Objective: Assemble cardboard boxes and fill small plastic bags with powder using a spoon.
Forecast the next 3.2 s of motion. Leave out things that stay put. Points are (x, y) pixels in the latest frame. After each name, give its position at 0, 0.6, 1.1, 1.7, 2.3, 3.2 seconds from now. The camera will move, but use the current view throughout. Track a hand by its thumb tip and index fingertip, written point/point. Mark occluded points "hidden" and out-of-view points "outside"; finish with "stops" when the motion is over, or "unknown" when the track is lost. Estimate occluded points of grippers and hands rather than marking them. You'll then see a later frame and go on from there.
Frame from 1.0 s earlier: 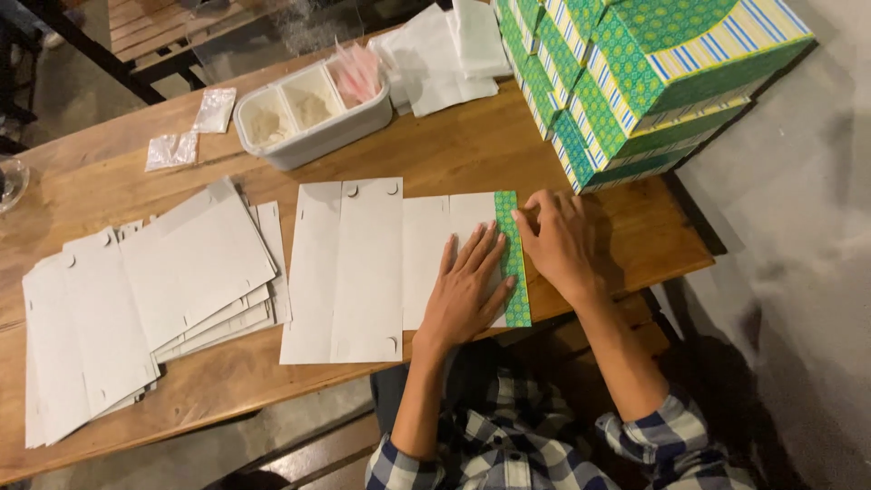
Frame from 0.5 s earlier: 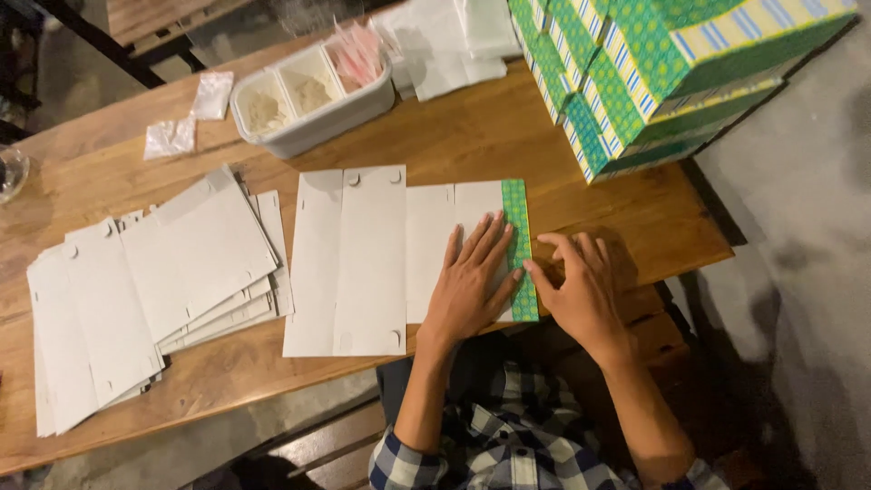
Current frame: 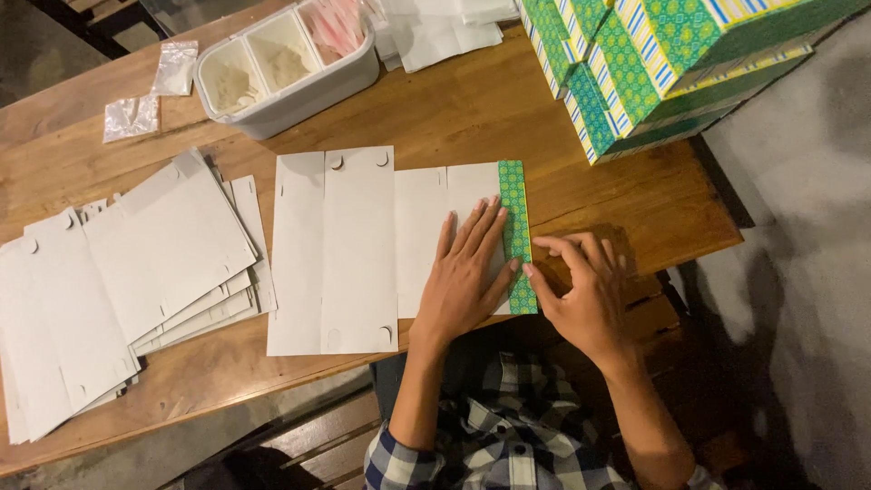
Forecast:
green and white cardboard box blank: (410, 248) (409, 243) (419, 263) (415, 292) (376, 282) (373, 287)
left hand: (519, 264)/(507, 209) (466, 273)/(466, 243) (362, 371)/(355, 347) (182, 390)/(191, 404) (449, 292)/(422, 237) (495, 272)/(467, 212)
right hand: (528, 265)/(535, 242) (535, 223)/(506, 200) (566, 235)/(550, 242) (586, 232)/(584, 231) (493, 218)/(494, 211) (489, 243)/(479, 232)

